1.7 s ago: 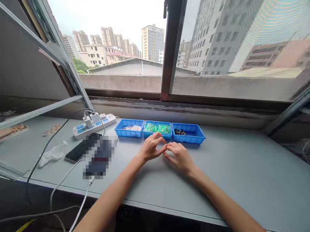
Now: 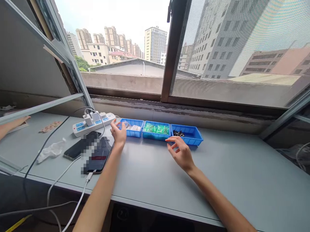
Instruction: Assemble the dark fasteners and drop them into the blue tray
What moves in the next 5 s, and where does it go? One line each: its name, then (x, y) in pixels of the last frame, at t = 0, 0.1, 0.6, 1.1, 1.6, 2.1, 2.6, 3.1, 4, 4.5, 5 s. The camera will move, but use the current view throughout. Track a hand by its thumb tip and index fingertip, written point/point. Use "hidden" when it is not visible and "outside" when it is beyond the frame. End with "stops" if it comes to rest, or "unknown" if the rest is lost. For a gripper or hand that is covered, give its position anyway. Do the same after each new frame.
blue plastic tray: (186, 135) (186, 135) (186, 135) (186, 135) (186, 135) (186, 135) (187, 133) (188, 152) (187, 161) stops
pile of dark fasteners: (179, 133) (179, 133) (179, 133) (179, 133) (179, 133) (179, 133) (179, 133) (185, 146) (182, 155) stops
left hand: (122, 123)/(117, 120) (125, 123)/(120, 118) (166, 151)/(165, 154) (163, 149)/(161, 151) (163, 144)/(163, 146) (164, 147)/(162, 148) (166, 146)/(166, 142) (166, 146)/(169, 139) (178, 158)/(177, 161) (179, 159)/(178, 163) (176, 155)/(182, 147)
right hand: (168, 144)/(165, 143) (167, 146)/(164, 145) (169, 150)/(168, 154) (166, 152)/(166, 154) (173, 142)/(172, 146) (169, 148)/(169, 151) (180, 134)/(180, 138) (182, 136)/(182, 142) (185, 148)/(195, 157) (186, 147)/(184, 150) (187, 145)/(181, 147)

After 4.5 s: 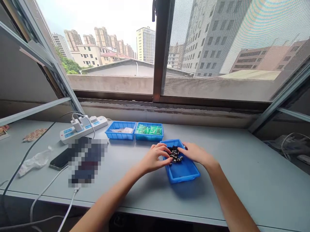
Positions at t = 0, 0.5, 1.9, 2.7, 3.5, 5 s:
blue plastic tray: (180, 161) (180, 160) (170, 157) (189, 148) (192, 150) (180, 133)
pile of dark fasteners: (175, 155) (175, 154) hidden (170, 166) (170, 164) (168, 157)
left hand: (172, 160)/(171, 164) (169, 157)/(174, 147) (172, 165)/(174, 153) (175, 163)/(172, 151) (177, 187)/(178, 157) (173, 164)/(165, 147)
right hand: (179, 147)/(177, 150) (180, 146)/(174, 147) (158, 147)/(160, 133) (184, 134)/(187, 130) (191, 135)/(189, 132) (173, 137)/(167, 137)

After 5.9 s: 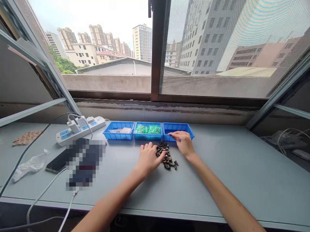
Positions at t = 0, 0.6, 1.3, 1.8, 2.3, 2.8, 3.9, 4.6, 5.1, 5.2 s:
pile of dark fasteners: (167, 157) (167, 157) (171, 158) (174, 164) (178, 162) (176, 156) (175, 160) (173, 164) stops
left hand: (163, 151)/(157, 152) (160, 150)/(157, 149) (169, 160)/(167, 163) (175, 181)/(172, 171) (176, 173)/(178, 173) (185, 185)/(186, 178) (174, 159)/(176, 160) (153, 141)/(155, 140) stops
right hand: (173, 135)/(167, 136) (171, 152)/(172, 148) (170, 145)/(164, 145) (164, 148)/(160, 147) (166, 150)/(163, 145) (168, 144)/(169, 148) (167, 145)/(167, 151) (168, 141)/(167, 140) (162, 156)/(159, 157) (161, 156)/(160, 156)

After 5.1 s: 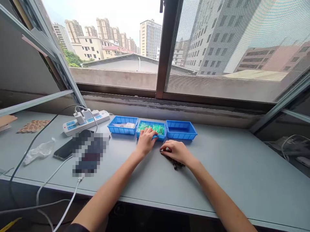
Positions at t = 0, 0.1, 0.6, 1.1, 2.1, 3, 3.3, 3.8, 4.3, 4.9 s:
blue plastic tray: (151, 130) (152, 130) (157, 132) (162, 136) (162, 134) (173, 125) (174, 124) (158, 124) (151, 128) (152, 128)
bunch of green plastic bags: (153, 128) (153, 128) (158, 129) (162, 137) (153, 151) (151, 160) stops
left hand: (156, 137)/(158, 136) (156, 137)/(157, 136) (161, 135)/(162, 135) (156, 129)/(160, 131) (149, 129)/(151, 132) (156, 136)/(154, 139) (158, 136)/(155, 134) (156, 132)/(158, 131) (149, 131)/(156, 131) (154, 134)/(157, 129)
right hand: (163, 152)/(160, 152) (162, 152)/(161, 152) (174, 127)/(172, 128) (171, 137)/(174, 127) (162, 147)/(171, 135) (176, 131)/(189, 124) (182, 126)/(190, 122) (178, 129)/(177, 127) (177, 135)/(175, 133) (168, 146)/(169, 137)

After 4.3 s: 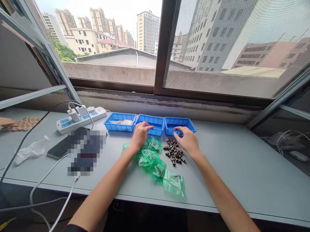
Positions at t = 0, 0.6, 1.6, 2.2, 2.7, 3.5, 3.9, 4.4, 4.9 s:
blue plastic tray: (120, 122) (120, 122) (120, 122) (120, 122) (120, 122) (117, 121) (118, 117) (121, 148) (135, 145)
bunch of green plastic bags: (149, 158) (149, 158) (150, 158) (149, 157) (146, 151) (147, 151) (150, 158) stops
bunch of clear plastic bags: (123, 122) (123, 122) (123, 122) (123, 122) (123, 122) hidden hidden (121, 148) (134, 149)
green bag of screws: (174, 182) (174, 182) (160, 157) hidden hidden hidden hidden hidden hidden
left hand: (147, 128)/(154, 128) (152, 131)/(155, 126) (145, 139)/(134, 140) (146, 135)/(141, 143) (137, 122)/(136, 125) (126, 122)/(127, 123) (122, 121)/(122, 120) (129, 165)/(132, 166) (132, 166)/(136, 166)
right hand: (175, 132)/(173, 130) (166, 143)/(168, 134) (166, 157)/(169, 157) (154, 161)/(153, 149) (141, 175)/(135, 157) (141, 171)/(138, 150) (141, 162)/(141, 143) (153, 142)/(148, 132) (146, 149)/(145, 139)

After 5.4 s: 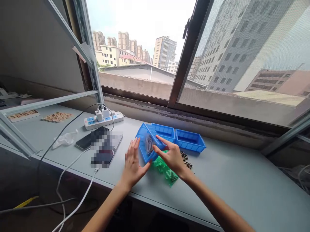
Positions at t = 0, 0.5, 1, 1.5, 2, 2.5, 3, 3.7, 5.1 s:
blue plastic tray: (148, 142) (142, 142) (142, 140) (156, 133) (149, 132) (151, 120) (135, 119) (137, 126) (138, 125)
bunch of clear plastic bags: (149, 145) (143, 150) (138, 154) (137, 154) (139, 153) stops
left hand: (148, 158)/(140, 139) (145, 161)/(141, 145) (141, 159)/(134, 142) (139, 154)/(140, 146) (143, 146)/(149, 139) (153, 133)/(161, 135) (138, 127)/(144, 127) (138, 135)/(146, 131) (164, 142)/(165, 136)
right hand: (152, 146)/(154, 136) (139, 154)/(141, 140) (141, 152)/(142, 137) (160, 139)/(162, 130) (157, 147)/(155, 135) (181, 132)/(179, 124) (187, 144)/(182, 141) (183, 149)/(180, 140) (190, 142)/(184, 140)

